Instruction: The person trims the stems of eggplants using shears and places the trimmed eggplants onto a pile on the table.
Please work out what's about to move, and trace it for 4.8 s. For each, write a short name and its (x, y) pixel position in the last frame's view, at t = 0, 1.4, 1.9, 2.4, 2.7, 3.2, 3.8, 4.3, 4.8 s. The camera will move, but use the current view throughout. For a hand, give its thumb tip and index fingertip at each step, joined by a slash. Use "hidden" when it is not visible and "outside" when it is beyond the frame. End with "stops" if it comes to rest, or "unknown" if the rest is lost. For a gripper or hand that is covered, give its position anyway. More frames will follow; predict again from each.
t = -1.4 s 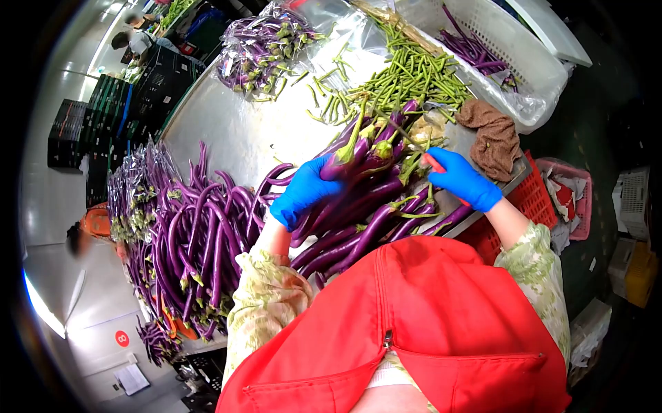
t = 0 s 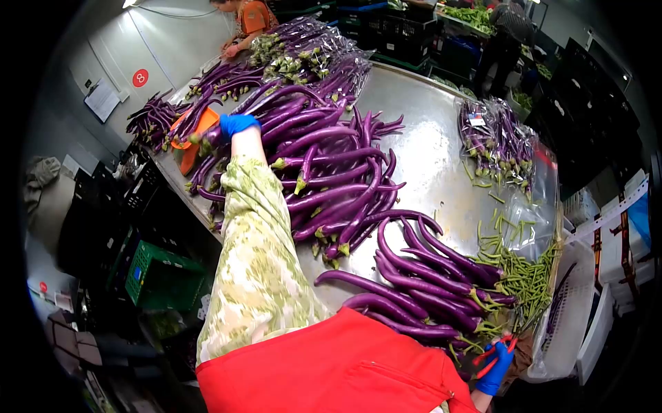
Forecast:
red-handled shears: (499, 347) (497, 377) (495, 375) (496, 376) (497, 373) (494, 372) (495, 371) (498, 369) (496, 346)
bunch of purple eggplants: hidden (445, 288) (476, 275) (460, 285) (438, 273) (471, 287) (463, 298) (463, 294) (471, 300)
left hand: (221, 86)/(226, 84) (438, 293)/(445, 282) (468, 286)/(474, 278) (446, 290)/(459, 277) (428, 281)/(427, 272) (459, 299)/(480, 278) (455, 312)/(467, 288) (459, 310)/(471, 283) (457, 324)/(480, 290)
right hand: (498, 344)/(506, 332) (490, 374)/(497, 368) (490, 372)/(496, 365) (490, 373)/(496, 367) (490, 371)/(495, 364) (490, 370)/(496, 364) (490, 368)/(497, 362) (487, 372)/(498, 361) (485, 360)/(487, 341)

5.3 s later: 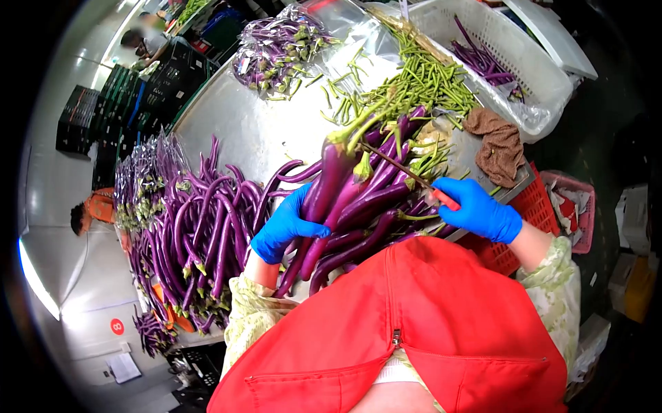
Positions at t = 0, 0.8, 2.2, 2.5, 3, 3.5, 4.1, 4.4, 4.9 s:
red-handled shears: (432, 191) (421, 175) (424, 170) (423, 155) (433, 159) (486, 179) (471, 178) stops
bunch of purple eggplants: (326, 201) (337, 200) (315, 198) (135, 246) (154, 253) hidden hidden hidden hidden
thin curved purple eggplant: (270, 186) (270, 186) (270, 186) (270, 186) (270, 186) (270, 174) (249, 201) (250, 180) (250, 180)
bunch of purple eggplants: hidden hidden hidden hidden hidden (338, 162) (338, 162) (338, 162) (359, 175)
left hand: (330, 235)/(332, 181) (339, 235)/(339, 184) (326, 217)/(317, 174) (126, 241)/(123, 236) (130, 281)/(132, 273) (273, 177)/(266, 159) (248, 197)/(240, 188) (293, 164)/(273, 147) (376, 180)/(377, 165)
right hand: (442, 210)/(435, 200) (436, 193)/(432, 186) (416, 179)/(410, 163) (417, 168)/(412, 152) (427, 176)/(421, 157) (475, 186)/(473, 170) (463, 185)/(463, 171) (469, 187)/(470, 174) (465, 183)/(463, 172)

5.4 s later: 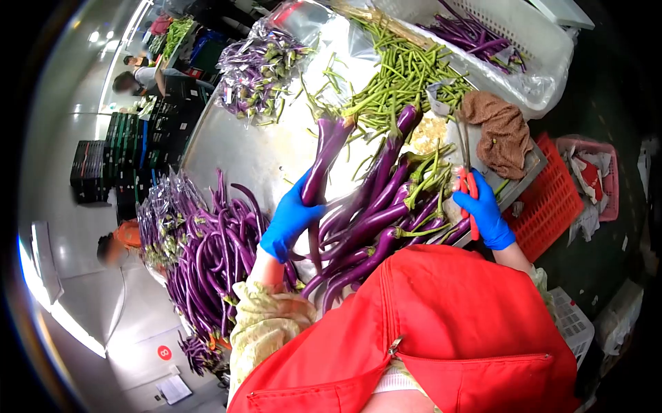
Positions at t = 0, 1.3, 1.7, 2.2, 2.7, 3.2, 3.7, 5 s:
red-handled shears: (467, 178) (410, 182) (404, 173) (409, 206) (399, 216) (393, 217) (420, 177) (510, 199)
bunch of purple eggplants: (319, 178) (345, 224) (348, 230) (327, 229) (342, 235) (344, 235) (223, 241) hidden
bunch of purple eggplants: hidden hidden hidden hidden hidden (400, 155) (400, 155) (366, 191)
left hand: (329, 208)/(323, 177) (321, 273)/(315, 233) (321, 273)/(317, 241) (303, 274)/(312, 237) (318, 271)/(334, 238) (322, 269)/(336, 238) (191, 292)/(187, 270) (364, 235)/(357, 210)
right hand: (454, 195)/(455, 175) (422, 202)/(406, 175) (417, 193)/(408, 176) (424, 226)/(405, 210) (410, 240)/(388, 225) (402, 239)/(386, 220) (420, 183)/(408, 160) (498, 211)/(496, 186)

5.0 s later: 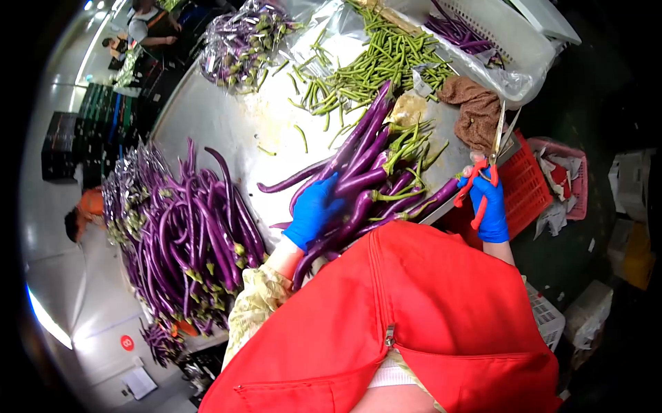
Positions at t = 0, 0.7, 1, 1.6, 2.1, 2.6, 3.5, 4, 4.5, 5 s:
red-handled shears: (488, 168) (476, 156) (475, 154) (467, 155) (456, 171) (450, 153) (421, 128) (420, 130) (409, 167) (414, 158)
bunch of purple eggplants: (336, 170) (331, 156) (326, 182) (345, 171) (354, 166) (356, 172) (321, 183) (324, 188) (305, 187) (291, 185)
left hand: (342, 199)/(336, 172) (355, 150)/(356, 143) (349, 179)/(353, 158) (381, 165)/(385, 130) (381, 174)/(391, 139) (382, 176)/(396, 138) (313, 211)/(318, 171) (314, 214)/(323, 175) (297, 205)/(304, 177) (288, 201)/(293, 176)
right hand: (477, 177)/(475, 156) (467, 166)/(462, 150) (466, 163)/(461, 151) (460, 169)/(454, 153) (459, 193)/(450, 177) (454, 175)/(445, 160) (426, 152)/(417, 128) (430, 152)/(418, 133) (417, 186)/(403, 170) (419, 177)/(414, 170)

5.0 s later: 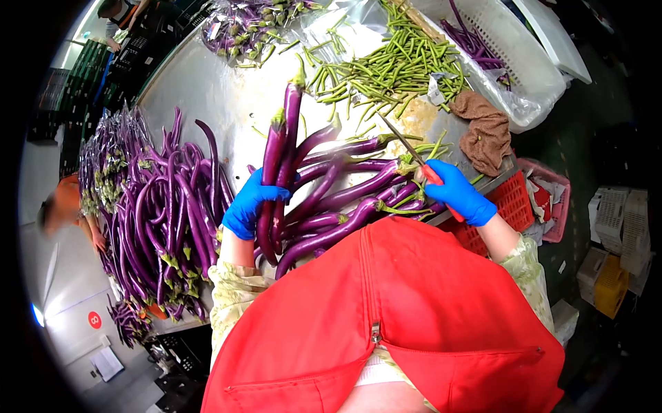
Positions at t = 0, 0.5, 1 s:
red-handled shears: (424, 167) (400, 199) (373, 185)
bunch of purple eggplants: (278, 170) (278, 181) (284, 183)
right hand: (427, 188)/(422, 180) (406, 214)/(400, 217) (373, 197)/(368, 200)

